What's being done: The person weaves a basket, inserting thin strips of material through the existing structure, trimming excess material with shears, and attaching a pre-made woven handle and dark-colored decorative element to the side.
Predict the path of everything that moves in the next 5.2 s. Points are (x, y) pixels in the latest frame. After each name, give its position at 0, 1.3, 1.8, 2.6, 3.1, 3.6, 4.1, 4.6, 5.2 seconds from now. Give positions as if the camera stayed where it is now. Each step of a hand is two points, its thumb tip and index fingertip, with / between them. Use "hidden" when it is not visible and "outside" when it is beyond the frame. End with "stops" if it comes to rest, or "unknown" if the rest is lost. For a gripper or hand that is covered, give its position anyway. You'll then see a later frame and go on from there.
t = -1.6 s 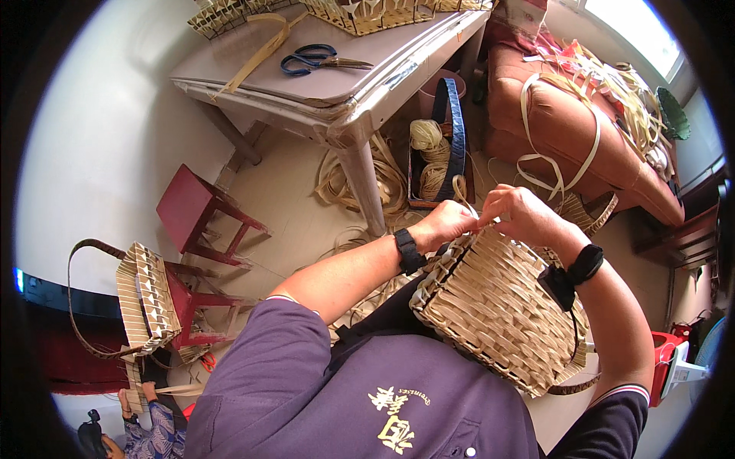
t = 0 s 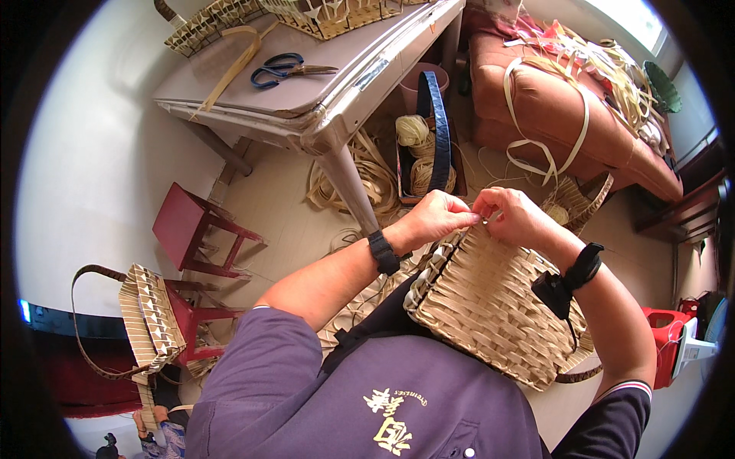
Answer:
rectangular tan woven basket: (494, 301) (496, 311) (497, 306) (493, 301) (511, 304) (511, 304) (511, 304) (501, 304) (498, 305)
long flat tan weaving strip: (480, 219) (488, 220) (493, 221) (484, 211) (527, 207) (435, 238) (431, 130) (487, 140) (488, 166)
left hand: (485, 229)/(482, 237) (491, 234)/(482, 223) (488, 239)/(486, 231) (497, 211)/(494, 208) (464, 188)/(453, 175) (497, 211)/(528, 198) (515, 242)/(513, 232) (508, 235)/(501, 227) (499, 247)/(491, 242)
right hand: (495, 234)/(486, 220) (503, 232)/(485, 214) (499, 230)/(492, 210) (497, 241)/(487, 230) (628, 282)/(616, 290) (553, 291)/(552, 295) (531, 244)/(528, 258) (523, 235)/(523, 244) (519, 252)/(509, 236)

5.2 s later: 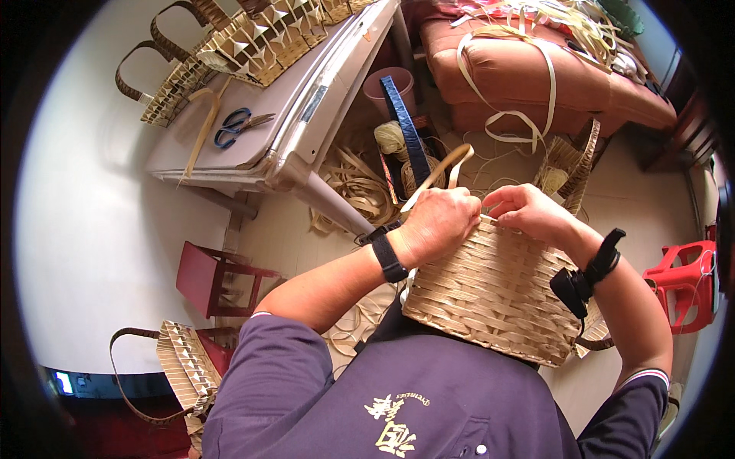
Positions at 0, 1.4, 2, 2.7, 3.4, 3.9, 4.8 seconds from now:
long flat tan weaving strip: (455, 155) (453, 162) (506, 215) (448, 161) (452, 163) (445, 160) (451, 153)
left hand: (486, 231)/(478, 228) (481, 226)/(487, 210) (500, 229)/(512, 218) (542, 238)/(545, 239) (501, 231)/(496, 226) (504, 240)/(495, 234) (503, 239)/(499, 237)
right hand: (509, 230)/(497, 217) (499, 225)/(483, 217) (525, 234)/(520, 214) (578, 241)/(576, 239) (523, 250)/(524, 237) (520, 262)/(510, 237) (518, 250)/(518, 220)

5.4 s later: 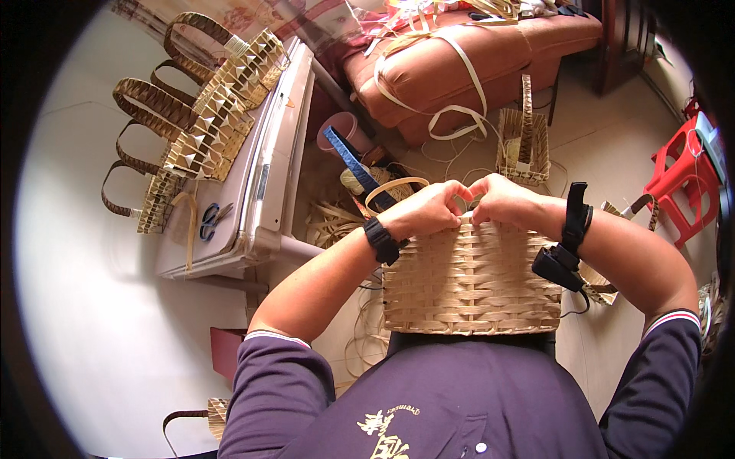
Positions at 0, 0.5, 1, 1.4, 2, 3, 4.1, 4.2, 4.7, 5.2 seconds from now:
left hand: (465, 232)/(473, 212) (468, 238)/(484, 216) (467, 239)/(483, 217) (472, 232)/(485, 210) (501, 224)/(497, 222) (494, 227)/(486, 227) (506, 232)/(513, 216) (505, 232)/(514, 218) (517, 228)/(526, 214) (522, 231)/(529, 216)
right hand: (482, 237)/(474, 216) (491, 230)/(472, 215) (492, 223)/(489, 204) (499, 222)/(505, 215) (521, 211)/(514, 209) (522, 229)/(514, 215) (523, 228)/(509, 215) (525, 228)/(510, 213) (543, 223)/(544, 219) (532, 226)/(536, 224)

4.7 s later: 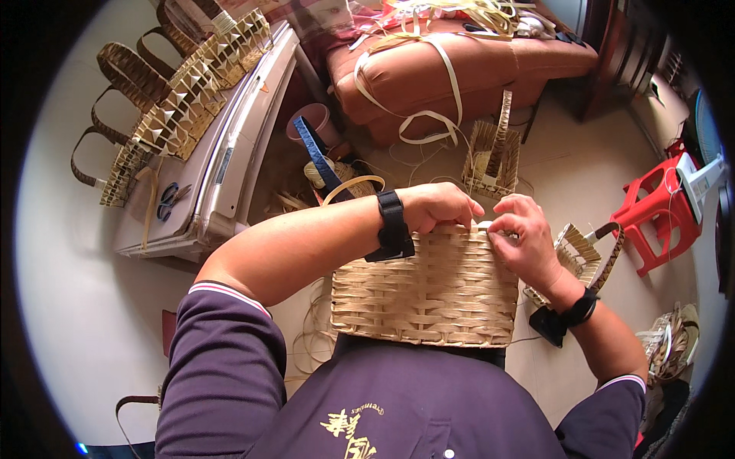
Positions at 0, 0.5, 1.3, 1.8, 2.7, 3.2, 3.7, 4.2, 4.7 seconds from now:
long flat tan weaving strip: (354, 181) (350, 185) (343, 187) (338, 186) (336, 188) (340, 189) (354, 209) (334, 209) (354, 211)
left hand: (478, 239)/(488, 226) (482, 242)/(491, 229) (525, 234)/(513, 243) (489, 226)/(472, 225) (490, 237)/(480, 235) (499, 221)/(487, 205) (352, 235)/(354, 214) (311, 181)/(313, 179) (343, 203)/(350, 193)
right hand: (504, 237)/(506, 233) (492, 238)/(497, 237) (561, 239)/(560, 240) (523, 254)/(516, 252) (511, 244)/(505, 240) (539, 243)/(536, 248) (560, 240)/(553, 238) (548, 238)/(546, 247) (569, 236)/(569, 250)

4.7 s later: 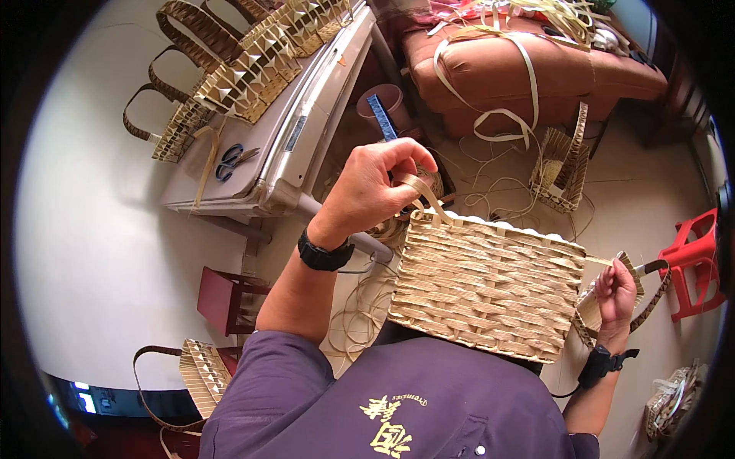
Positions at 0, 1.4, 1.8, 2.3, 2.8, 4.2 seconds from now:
long flat tan weaving strip: (430, 197) hidden (669, 197) (571, 198) (572, 211) (578, 222)
left hand: (425, 188)/(434, 179) (643, 250)/(661, 218) (712, 188)/(708, 184) (532, 190)/(544, 166) (504, 189)/(501, 194) (552, 239)/(553, 233)

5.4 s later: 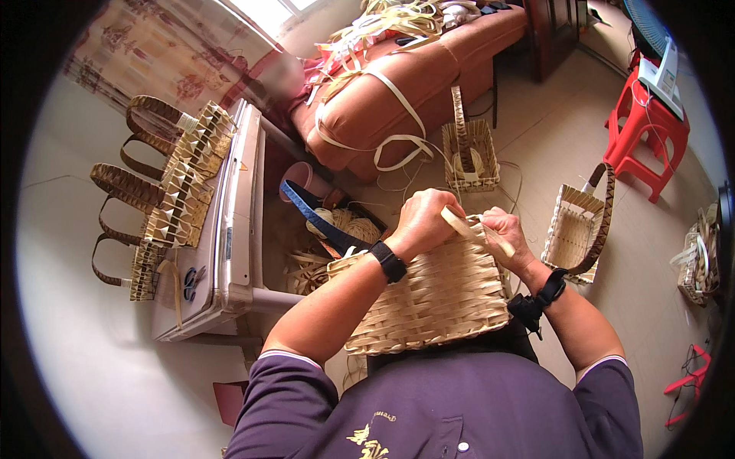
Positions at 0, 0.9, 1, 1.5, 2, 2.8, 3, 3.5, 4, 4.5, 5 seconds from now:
long flat tan weaving strip: (473, 233) (485, 178) (481, 178) (485, 188) (486, 190) (494, 204) (492, 200) (489, 195) (477, 213) (481, 196) (517, 212)
left hand: (473, 231)/(465, 225) (476, 232)/(466, 220) (474, 226)/(465, 217) (464, 226)/(459, 223) (464, 229)/(460, 226) (469, 231)/(463, 225) (471, 229)/(465, 219) (476, 232)/(480, 226) (475, 235)/(475, 231) (475, 221)/(474, 214) (485, 243)/(477, 233)
right hand: (481, 234)/(485, 235) (485, 235)/(480, 232) (485, 236)/(481, 235) (486, 233)/(482, 232) (486, 236)/(480, 232) (493, 234)/(485, 225) (492, 232)/(484, 226) (487, 245)/(484, 234) (481, 230)/(482, 220) (504, 225)/(505, 233) (585, 180)/(578, 186)

